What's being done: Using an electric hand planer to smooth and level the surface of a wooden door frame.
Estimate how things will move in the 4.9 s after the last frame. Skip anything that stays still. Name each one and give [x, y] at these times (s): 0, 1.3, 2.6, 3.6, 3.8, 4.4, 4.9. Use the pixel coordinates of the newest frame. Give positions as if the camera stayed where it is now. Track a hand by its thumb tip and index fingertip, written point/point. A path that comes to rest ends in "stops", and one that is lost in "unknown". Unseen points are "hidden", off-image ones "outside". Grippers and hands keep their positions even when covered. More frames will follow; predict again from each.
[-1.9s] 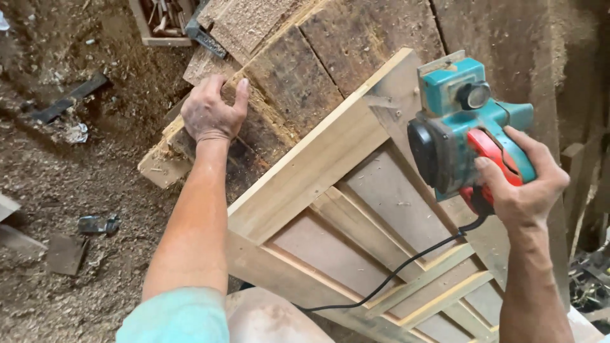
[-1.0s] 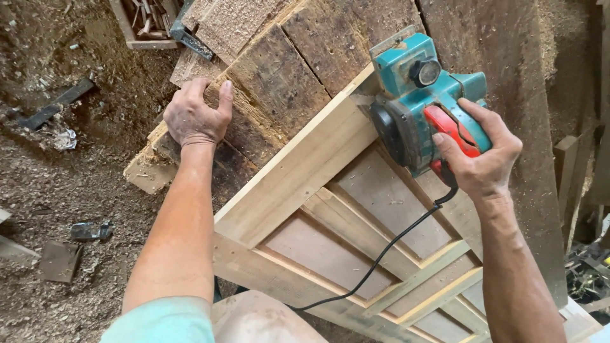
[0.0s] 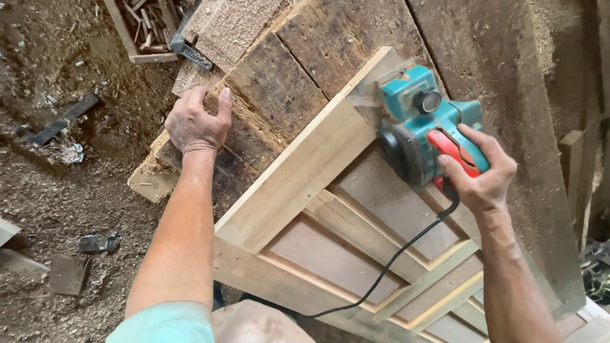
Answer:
teal electric hand planer: [431, 133] [364, 215] [392, 115] [342, 197] [269, 332] outside outside
black power cord: [386, 269] [319, 323] [284, 230] [258, 304] [261, 342] outside outside
left hand: [223, 91]/[212, 96] [225, 97]/[211, 99] [222, 97]/[204, 92] [216, 95]/[203, 94] [218, 94]/[205, 93] [146, 300]/[139, 300] outside
right hand: [444, 158]/[464, 130] [365, 227]/[397, 208] [398, 120]/[425, 122] [324, 215]/[363, 204] outside/[283, 326] outside outside

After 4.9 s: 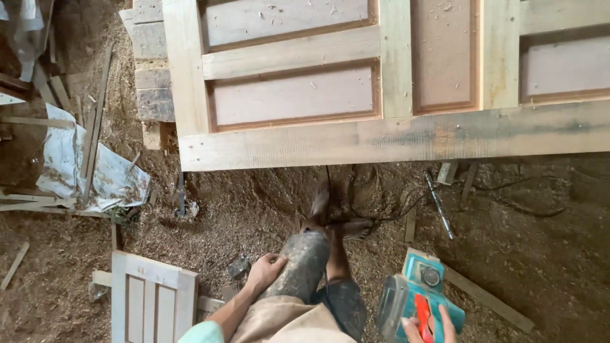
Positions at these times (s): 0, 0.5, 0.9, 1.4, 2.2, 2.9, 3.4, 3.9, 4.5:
teal electric hand planer: [419, 300] [444, 310] [431, 234] [418, 163] [539, 176] outside outside outside outside
black power cord: [355, 212] [396, 218] [404, 316] [404, 236] [446, 179] outside outside outside outside
left hand: [284, 258]/[283, 258] [325, 256]/[322, 258] [335, 169]/[333, 161] [307, 115]/[285, 98] [369, 94]/[345, 74] outside outside stops
right hand: [402, 319]/[440, 309] [435, 316]/[472, 312] [424, 254]/[454, 234] [411, 185]/[440, 164] [550, 189]/[579, 178] outside outside outside outside

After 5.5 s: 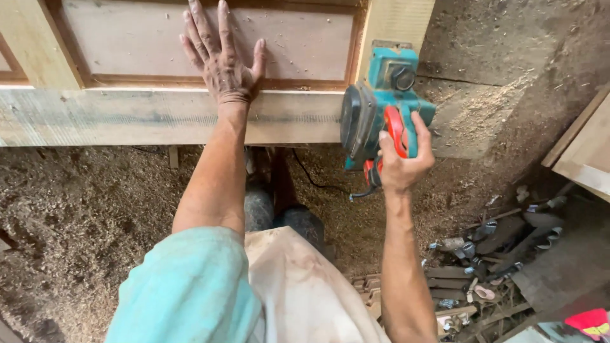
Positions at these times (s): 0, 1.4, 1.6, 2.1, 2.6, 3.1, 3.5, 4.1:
teal electric hand planer: [389, 110] [400, 109] [342, 113] [337, 139] [430, 121] [338, 118] [200, 123] [33, 143]
black power cord: [315, 184] [378, 202] [394, 189] [367, 210] [408, 205] [378, 203] [348, 199] [266, 200]
left hand: [261, 39]/[218, 6] [415, 199]/[414, 194] [396, 196]/[394, 192] [368, 213]/[367, 211] [407, 210]/[406, 208] [376, 209]/[377, 205] [347, 209]/[348, 200] [267, 209]/[274, 200]
right hand: [385, 137]/[414, 118] [413, 143]/[406, 111] [354, 148]/[345, 120] [343, 171]/[333, 141] [439, 153]/[440, 123] [346, 146]/[337, 118] [213, 149]/[194, 119] [39, 176]/[14, 145]

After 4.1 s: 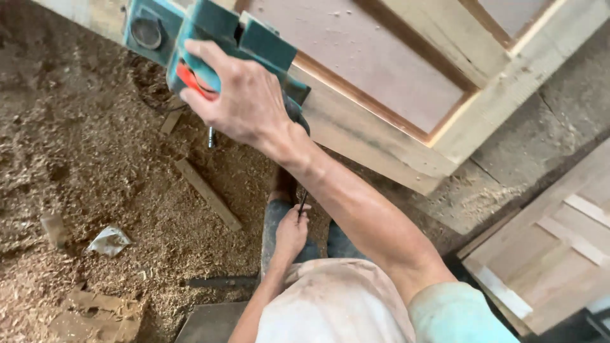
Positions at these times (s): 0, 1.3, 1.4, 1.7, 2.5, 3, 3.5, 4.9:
teal electric hand planer: [210, 57] [410, 163] [393, 150] [348, 131] [445, 188] [271, 99] [372, 164] [167, 56]
black power cord: [302, 205] [355, 244] [349, 242] [345, 235] [374, 251] [335, 227] [322, 237] hidden
left hand: [303, 214]/[309, 207] [351, 247]/[351, 244] [349, 246]/[348, 243] [343, 243]/[343, 243] [368, 254]/[368, 253] [340, 235]/[340, 236] [323, 244]/[324, 238] [247, 211]/[250, 202]
right hand: [192, 90]/[188, 48] [398, 187]/[408, 165] [377, 177]/[387, 155] [332, 164]/[334, 136] [439, 216]/[449, 196] [236, 122]/[237, 102] [365, 198]/[371, 175] [159, 105]/[134, 45]

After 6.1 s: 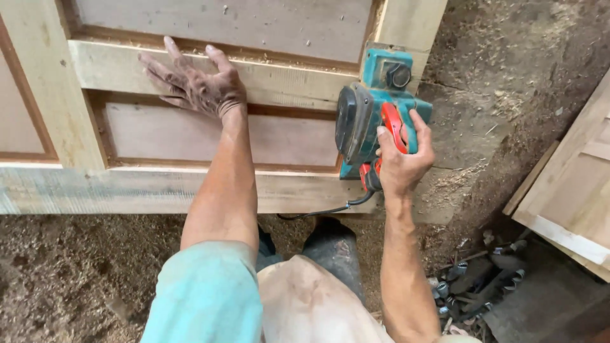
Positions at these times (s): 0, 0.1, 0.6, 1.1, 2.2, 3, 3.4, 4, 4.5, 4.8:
teal electric hand planer: [383, 112] [380, 112] [448, 74] [423, 171] [425, 135] [405, 225] [424, 247] [452, 235] [478, 151] [462, 116]
black power cord: [319, 212] [319, 214] [355, 203] [356, 238] [344, 227] [341, 281] [353, 294] [429, 294] [429, 275] [447, 247]
left hand: [209, 51]/[166, 42] [209, 51]/[167, 42] [212, 55]/[168, 45] [210, 54]/[164, 66] [219, 58]/[175, 57] [305, 130]/[271, 108] [357, 194]/[354, 180] [420, 295]/[413, 278] [371, 300]/[366, 301] [393, 283]/[390, 288]
right hand: [382, 130]/[411, 114] [380, 129]/[411, 114] [463, 98]/[498, 77] [429, 192]/[455, 177] [438, 147]/[470, 128] [417, 235]/[444, 221] [442, 260]/[464, 247] [472, 252]/[492, 226] [493, 168]/[509, 140] [475, 133]/[484, 100]

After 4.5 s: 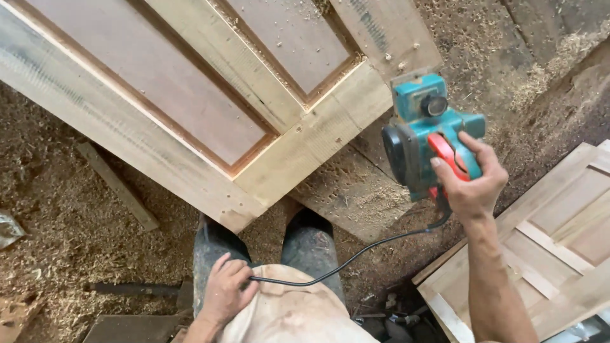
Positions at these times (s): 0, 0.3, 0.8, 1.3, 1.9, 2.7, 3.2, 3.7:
teal electric hand planer: [432, 138] [432, 86] [411, 58] [445, 49] [479, 71] outside [436, 86] [398, 4]
black power cord: [329, 274] [359, 247] [357, 237] [382, 236] [391, 248] [374, 210] [381, 258] [365, 216]
left hand: [255, 281]/[250, 279] [289, 266]/[282, 270] [291, 261]/[288, 262] [312, 262]/[307, 263] [312, 273]/[306, 269] [321, 256]/[316, 256] [308, 278]/[306, 274] [305, 263]/[305, 261]
right hand: [438, 160]/[463, 135] [437, 111]/[460, 76] [423, 80]/[446, 36] [457, 68]/[480, 34] [496, 87]/[522, 56] outside [448, 105]/[467, 75] outside

